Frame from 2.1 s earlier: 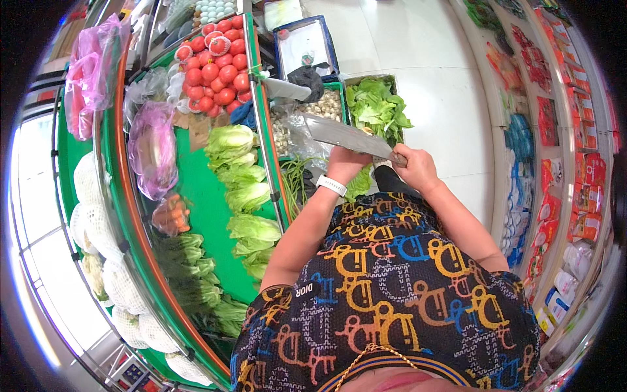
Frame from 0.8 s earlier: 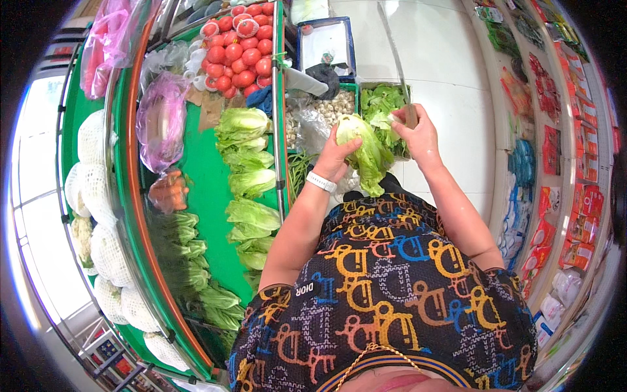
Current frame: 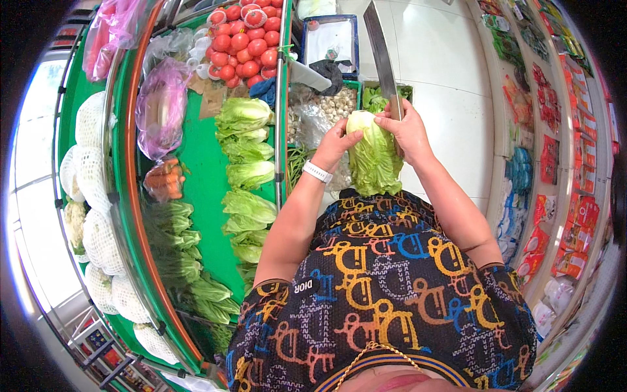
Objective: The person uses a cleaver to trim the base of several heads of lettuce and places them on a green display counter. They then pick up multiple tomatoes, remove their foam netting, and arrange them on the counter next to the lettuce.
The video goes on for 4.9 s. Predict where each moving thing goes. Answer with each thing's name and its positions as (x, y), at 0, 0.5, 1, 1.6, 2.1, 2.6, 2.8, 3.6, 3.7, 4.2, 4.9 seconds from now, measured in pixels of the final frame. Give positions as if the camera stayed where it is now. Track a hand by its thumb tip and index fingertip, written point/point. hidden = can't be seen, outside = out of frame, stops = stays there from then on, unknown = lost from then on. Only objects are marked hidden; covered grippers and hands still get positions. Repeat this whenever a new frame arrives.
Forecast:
steel cleaver with wooden handle: (382, 57) (381, 56) (384, 61) (391, 55) (400, 60) (426, 60) (425, 69) (396, 96) (395, 102) (422, 134) (427, 141)
head of green lettuce: (373, 153) (366, 142) (364, 141) (365, 138) (356, 142) (322, 148) (321, 151) (277, 168) (270, 171) (232, 230) (237, 210)
left hand: (362, 132)/(362, 117) (351, 113)/(356, 108) (363, 124)/(361, 109) (350, 123)/(369, 111) (334, 112)/(360, 107) (292, 124)/(316, 110) (284, 132)/(309, 113) (326, 176)/(309, 146) (325, 174)/(314, 148) (279, 228)/(277, 210) (287, 204)/(281, 188)
right hand: (376, 118)/(384, 110) (373, 121)/(383, 109) (376, 126)/(388, 115) (382, 119)/(391, 110) (392, 117)/(398, 107) (420, 100)/(424, 96) (416, 108)/(422, 104) (399, 133)/(401, 130) (398, 134)/(399, 131) (422, 149)/(425, 150) (427, 150)/(428, 153)

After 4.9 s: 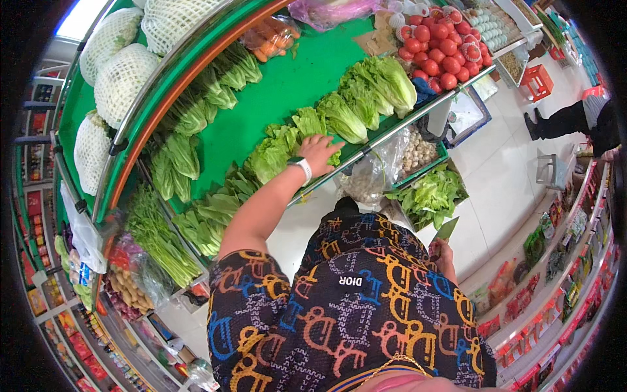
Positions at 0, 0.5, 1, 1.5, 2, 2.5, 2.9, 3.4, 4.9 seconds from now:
steel cleaver with wooden handle: (444, 233) (439, 246) (441, 249) (442, 260) (491, 212) (471, 192) (455, 197) (462, 203) (502, 234)
head of green lettuce: (312, 125) (335, 141) stops
head of green lettuce: (343, 118) (343, 118) (344, 111) (358, 106) (426, 121) (437, 197) (425, 217) (431, 222) (470, 209)
left hand: (329, 164)/(339, 149) (307, 161)/(299, 135) (357, 136)/(372, 130) (350, 117)/(361, 95) (416, 92)/(420, 83) (440, 199)/(451, 182) (442, 200)/(448, 197) (448, 220)/(457, 209) (474, 164)/(473, 178)
right hand: (437, 238)/(436, 240) (436, 247)/(433, 252) (436, 256)/(434, 259) (437, 263)/(434, 266) (471, 233)/(471, 231) (461, 237)/(464, 241) (454, 243)/(460, 243) (454, 244)/(458, 247) (473, 244)/(473, 247)

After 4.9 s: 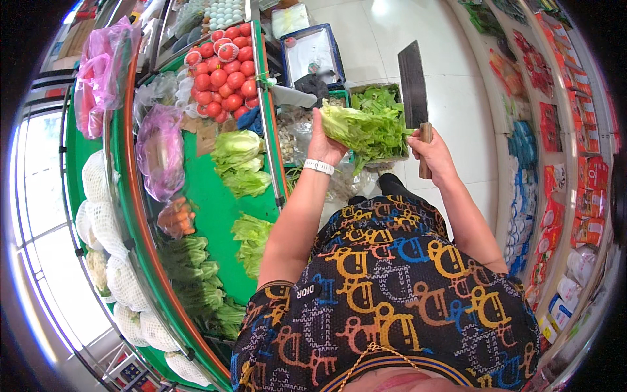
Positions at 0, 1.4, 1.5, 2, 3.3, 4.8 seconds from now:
steel cleaver with wooden handle: (414, 93) (385, 53) (394, 50) (427, 52) (390, 46) (370, 93)
head of green lettuce: (362, 131) (355, 130) (346, 129) (299, 131) (317, 143) (329, 140)
left hand: (318, 109)/(340, 107) (360, 162)/(363, 142) (349, 157)/(353, 141) (313, 165)/(316, 138) (311, 178)/(326, 155) (334, 163)/(327, 148)
right hand: (408, 138)/(414, 136) (374, 115)/(383, 100) (380, 112)/(389, 99) (405, 102)/(413, 92) (377, 104)/(387, 96) (378, 124)/(378, 118)

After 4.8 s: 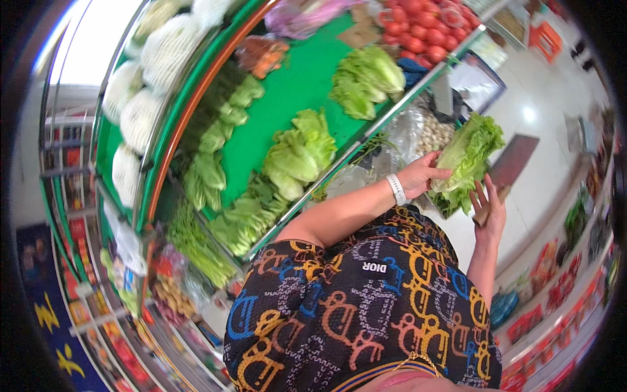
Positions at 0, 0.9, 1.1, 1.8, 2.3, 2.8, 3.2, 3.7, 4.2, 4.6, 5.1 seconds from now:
steel cleaver with wooden handle: (509, 167) (466, 202) (473, 190) (478, 206) (477, 208) (474, 249) (484, 221) (519, 163) (454, 157) (455, 161) (476, 186)
head of green lettuce: (466, 157) (292, 159) (304, 152) (300, 145) (304, 149) stops
head of green lettuce: (354, 98) (354, 98) (354, 98) (354, 98) (354, 98) (362, 96) (360, 92) (431, 129) (475, 166) (476, 168) (454, 165)
left hand: (450, 172)/(450, 156) (303, 176)/(298, 173) (319, 160)/(316, 166) (337, 164)/(331, 149) (359, 139)/(352, 124) (379, 104)/(349, 111) (357, 105)/(367, 97) (436, 125)/(441, 133) (458, 155)/(467, 161) (459, 155)/(468, 165) (463, 166)/(462, 172)
right hand: (493, 187)/(493, 183) (469, 189)/(469, 191) (468, 190)/(468, 191) (472, 204)/(472, 206) (471, 214)/(470, 216) (468, 250)/(466, 252) (472, 230)/(471, 232) (472, 193)/(481, 196) (455, 209)/(466, 208) (459, 215)/(468, 212) (461, 223)/(466, 226)

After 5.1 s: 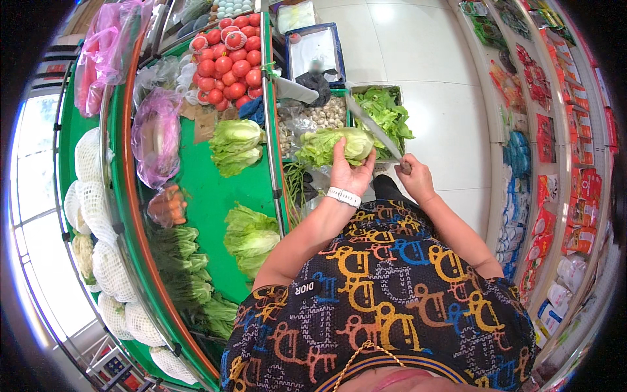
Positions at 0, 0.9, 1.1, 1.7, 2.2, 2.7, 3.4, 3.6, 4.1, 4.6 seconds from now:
steel cleaver with wooden handle: (374, 130) (390, 79) (370, 79) (408, 62) (393, 80) (355, 84) (356, 56) (365, 55) (375, 43) (380, 42)
head of green lettuce: (335, 146) (341, 130) (336, 131) (322, 135) (304, 146) (274, 172) (350, 114) (357, 113) (378, 101) (374, 95)
left hand: (342, 138)/(351, 138) (353, 152)/(353, 132) (349, 150)/(354, 132) (319, 141)/(343, 128) (296, 153)/(326, 134) (289, 166)/(316, 156) (338, 139)/(341, 130) (336, 138)/(336, 126) (360, 136)/(346, 120) (389, 138)/(356, 105)
right hand: (395, 168)/(401, 165) (373, 147)/(390, 134) (367, 150)/(384, 135) (385, 132)/(400, 120) (388, 131)/(398, 125) (365, 149)/(375, 135) (379, 122)/(376, 124) (387, 119)/(381, 120) (403, 110)/(393, 111) (403, 113)/(399, 111)

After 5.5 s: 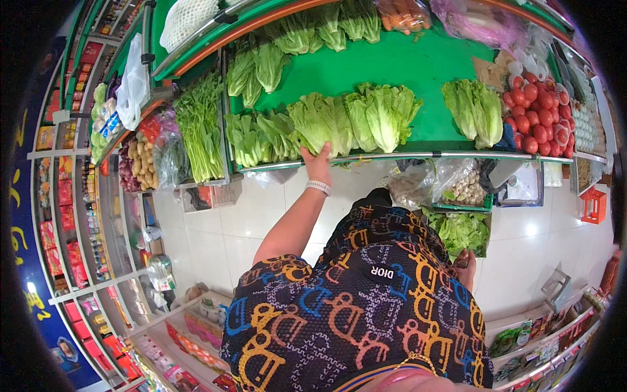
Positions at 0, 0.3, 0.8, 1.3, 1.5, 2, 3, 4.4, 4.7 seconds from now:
steel cleaver with wooden handle: (460, 257) (463, 255) (456, 266) (437, 294) (429, 301) (479, 272) (546, 241) (550, 266) (539, 265)
head of green lettuce: (312, 122) (305, 126) (336, 118) stops
large head of green lettuce: (486, 113) (486, 113) (486, 113) (496, 123) (499, 126) (511, 102) (516, 223) (495, 161) (509, 152)
left hand: (328, 143)/(306, 139) (320, 148)/(299, 136) (389, 132)/(389, 117) (478, 140)/(506, 137) (489, 135)/(509, 126) (502, 47)/(513, 61) (528, 195)/(527, 195) (502, 117)/(511, 130) (495, 109)/(510, 128)
right hand: (470, 249)/(465, 249) (471, 250)/(465, 252) (461, 265)/(457, 268) (426, 297)/(418, 301) (419, 303)/(410, 306) (467, 278)/(459, 280) (500, 247)/(510, 252) (513, 269)/(519, 270) (506, 264)/(510, 267)

